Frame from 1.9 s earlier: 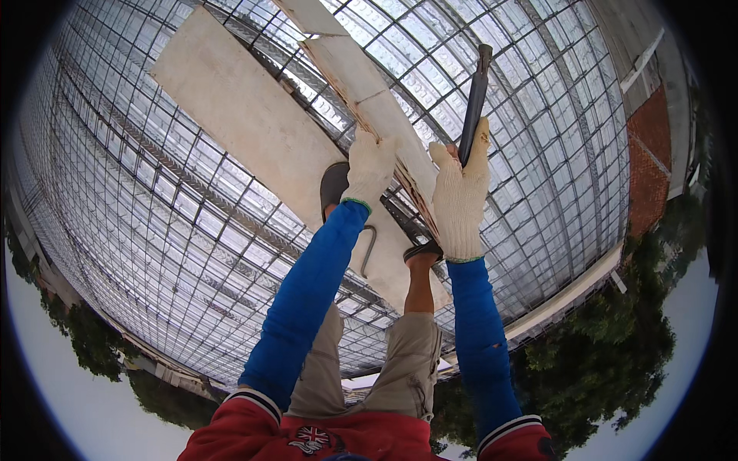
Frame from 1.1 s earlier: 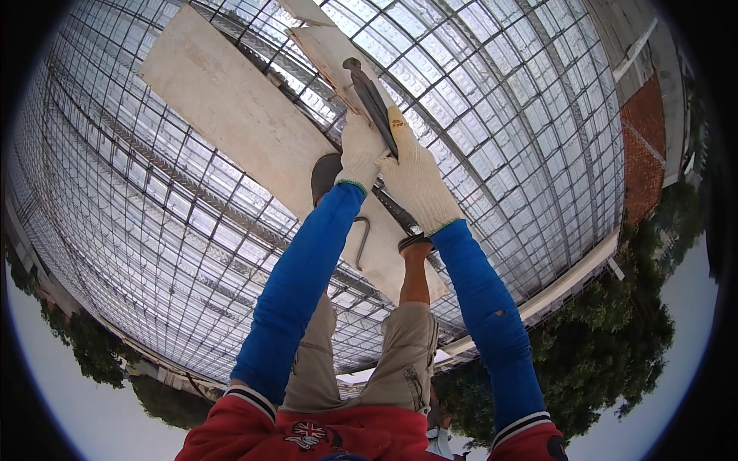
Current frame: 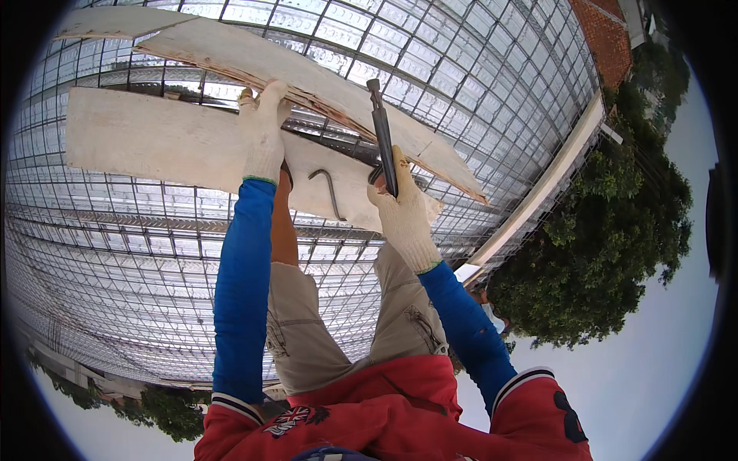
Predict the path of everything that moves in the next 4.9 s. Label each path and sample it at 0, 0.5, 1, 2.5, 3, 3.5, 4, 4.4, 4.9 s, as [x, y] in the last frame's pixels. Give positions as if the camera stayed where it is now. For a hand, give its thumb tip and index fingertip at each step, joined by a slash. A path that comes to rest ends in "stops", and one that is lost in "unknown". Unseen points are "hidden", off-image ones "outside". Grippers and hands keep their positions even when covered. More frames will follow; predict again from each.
long splintered plywood strip: [288, 71] [337, 103] [329, 99] [338, 98] [356, 107] [287, 58] [294, 60] [288, 62] [283, 64]
dark metal hammer: [384, 138] [463, 180] [466, 137] [436, 151] [421, 121] [434, 117] [437, 117] [442, 116] [432, 121]
left hand: [281, 84]/[274, 83] [344, 113]/[339, 117] [341, 113]/[330, 111] [351, 104]/[346, 115] [353, 110]/[342, 107] [233, 73]/[207, 74] [208, 55]/[200, 47] [205, 62]/[193, 53] [199, 67]/[193, 61]
right hand: [373, 190]/[396, 152] [462, 214]/[473, 192] [464, 173]/[469, 157] [436, 187]/[446, 168] [427, 161]/[442, 150] [433, 157]/[450, 147] [437, 158]/[454, 146] [438, 159]/[454, 147] [433, 162]/[448, 149]

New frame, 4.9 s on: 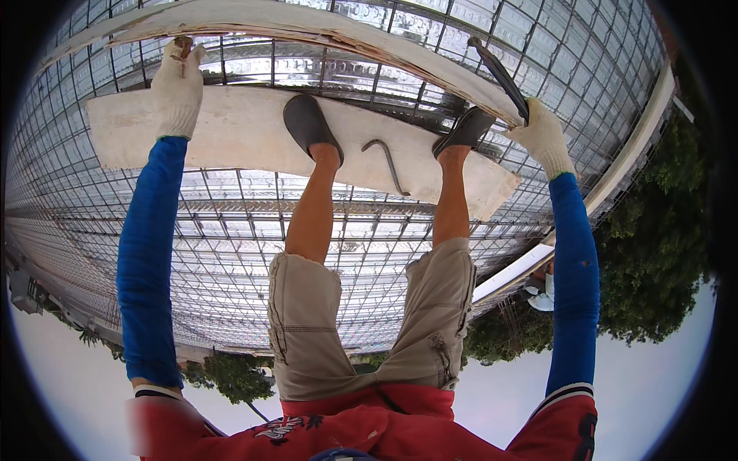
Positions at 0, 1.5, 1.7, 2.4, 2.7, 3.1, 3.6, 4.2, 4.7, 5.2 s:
long splintered plywood strip: [306, 25] outside [486, 15] [490, 31] [477, 36] outside outside outside outside [100, 4]
dark metal hammer: [503, 77] hidden hidden hidden [522, 43] [514, 32] [518, 35] [520, 54] outside hidden
left hand: [197, 49]/[191, 45] [230, 32]/[229, 27] [235, 37]/[233, 30] [360, 168]/[354, 170] [287, 137]/[285, 135] [150, 78]/[153, 86] [71, 38]/[70, 58] unknown
right hand: [509, 130]/[525, 113] [563, 82]/[558, 63] [562, 71]/[556, 51] [548, 61]/[555, 50] [536, 66]/[542, 52] [541, 67]/[548, 59] [541, 70]/[551, 60] [544, 88]/[553, 78] outside/[490, 2] unknown

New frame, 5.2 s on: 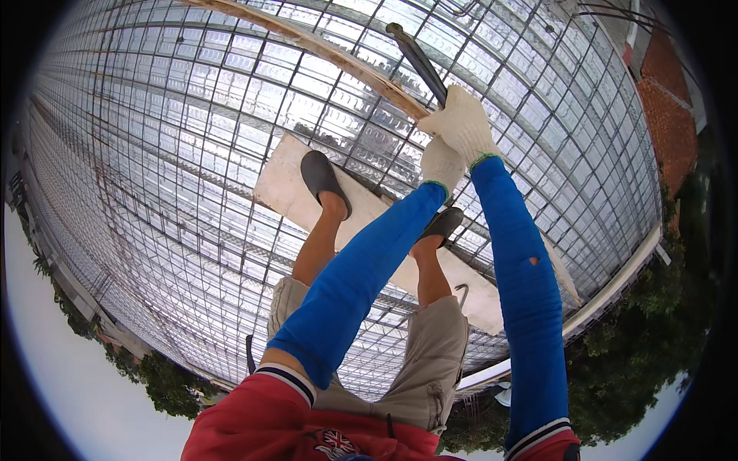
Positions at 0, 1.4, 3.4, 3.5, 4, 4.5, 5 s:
long splintered plywood strip: [417, 113] [384, 82] [294, 33] [269, 14] [242, 19] [239, 23] [253, 33]
dark metal hammer: [420, 63] [476, 96] [439, 107] [443, 99] [355, 43] [277, 16] outside
left hand: [464, 148]/[454, 138] [402, 109]/[401, 107] [228, 23]/[233, 27] [230, 5]/[239, 17] [234, 11]/[244, 29] [232, 23]/[243, 44] [255, 62]/[268, 65]
right hand: [429, 126]/[449, 113] [445, 152]/[463, 145] [455, 149]/[471, 138] [443, 132]/[462, 128] [337, 77]/[370, 79] [275, 20]/[300, 14] [278, 18]/outside

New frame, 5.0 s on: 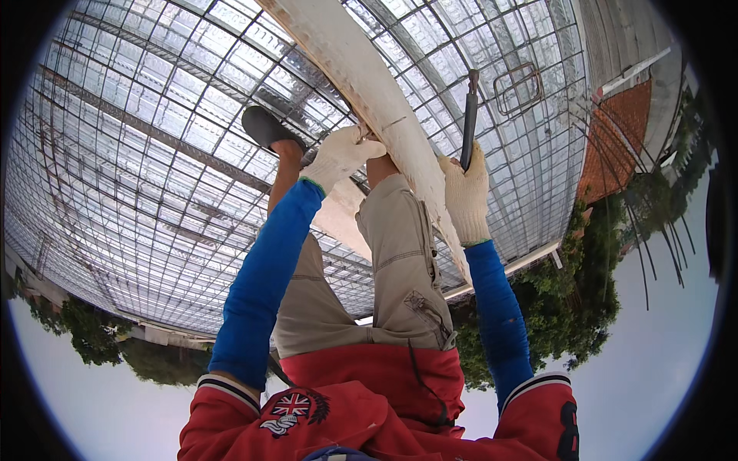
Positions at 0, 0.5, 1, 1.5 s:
long splintered plywood strip: [378, 101] [375, 96] [377, 91] [372, 87]
dark metal hammer: [469, 119] [401, 150] [431, 144] [408, 159]
right hand: [442, 162]/[464, 145] [400, 193]/[420, 171] [387, 192]/[422, 172] [386, 204]/[421, 186]

